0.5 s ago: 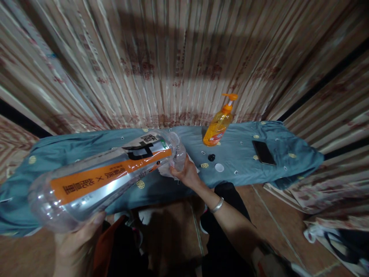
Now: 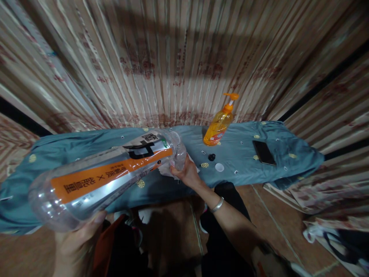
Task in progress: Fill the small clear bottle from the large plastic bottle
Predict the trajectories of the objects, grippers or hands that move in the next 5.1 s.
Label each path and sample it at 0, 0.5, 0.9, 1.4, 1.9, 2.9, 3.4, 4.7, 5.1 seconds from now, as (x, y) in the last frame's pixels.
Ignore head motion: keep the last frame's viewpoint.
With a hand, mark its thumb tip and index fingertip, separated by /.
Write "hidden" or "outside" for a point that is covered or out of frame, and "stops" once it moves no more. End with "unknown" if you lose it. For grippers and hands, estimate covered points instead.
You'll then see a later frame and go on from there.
large clear plastic bottle with orange and silver label: hidden (132, 176) (118, 161) (108, 160) (113, 160) (114, 163) (116, 162) (109, 160) (112, 159)
right hand: (171, 166)/(176, 153) (167, 171)/(171, 161) (170, 166)/(175, 152) (172, 164)/(179, 148) (171, 165)/(176, 148) (171, 171)/(183, 144) (170, 168)/(179, 143) (169, 165)/(175, 148) (170, 166)/(174, 149)

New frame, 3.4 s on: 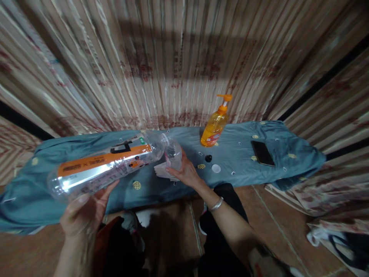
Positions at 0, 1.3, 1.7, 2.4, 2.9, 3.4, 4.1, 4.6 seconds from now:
large clear plastic bottle with orange and silver label: (108, 165) (103, 163) (105, 162) (114, 152) (122, 149) (123, 149) (123, 150) (117, 152)
left hand: (96, 188)/(91, 172) (85, 188)/(82, 174) (86, 188)/(82, 172) (87, 171)/(89, 158) (96, 164)/(102, 152) (101, 163)/(105, 155) (100, 162)/(111, 150) (105, 163)/(105, 153)
right hand: (166, 170)/(175, 145) (165, 167)/(171, 150) (165, 168)/(170, 151) (164, 168)/(171, 150) (171, 166)/(175, 149) (172, 166)/(176, 149) (170, 167)/(172, 151) (170, 167)/(173, 150)

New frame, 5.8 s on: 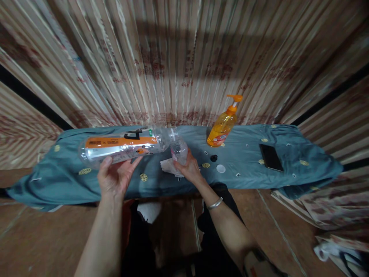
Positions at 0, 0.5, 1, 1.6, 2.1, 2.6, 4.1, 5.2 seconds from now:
large clear plastic bottle with orange and silver label: (124, 146) (123, 145) (123, 144) (124, 144) (119, 145) stops
left hand: (117, 156)/(111, 143) (117, 154)/(110, 142) (116, 153)/(113, 145) (127, 152)/(120, 149) (126, 152)/(118, 149) (130, 152)/(121, 153) (132, 152)/(123, 151) (133, 152)/(122, 150)

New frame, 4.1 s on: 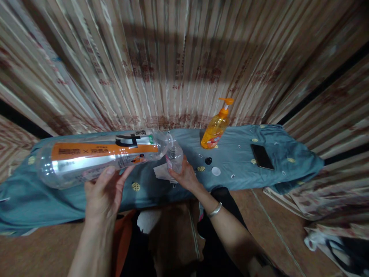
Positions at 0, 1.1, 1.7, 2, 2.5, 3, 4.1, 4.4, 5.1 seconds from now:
large clear plastic bottle with orange and silver label: (101, 157) (104, 156) (102, 156) (102, 156) (102, 157) (102, 157) (102, 159) (104, 158) (111, 156)

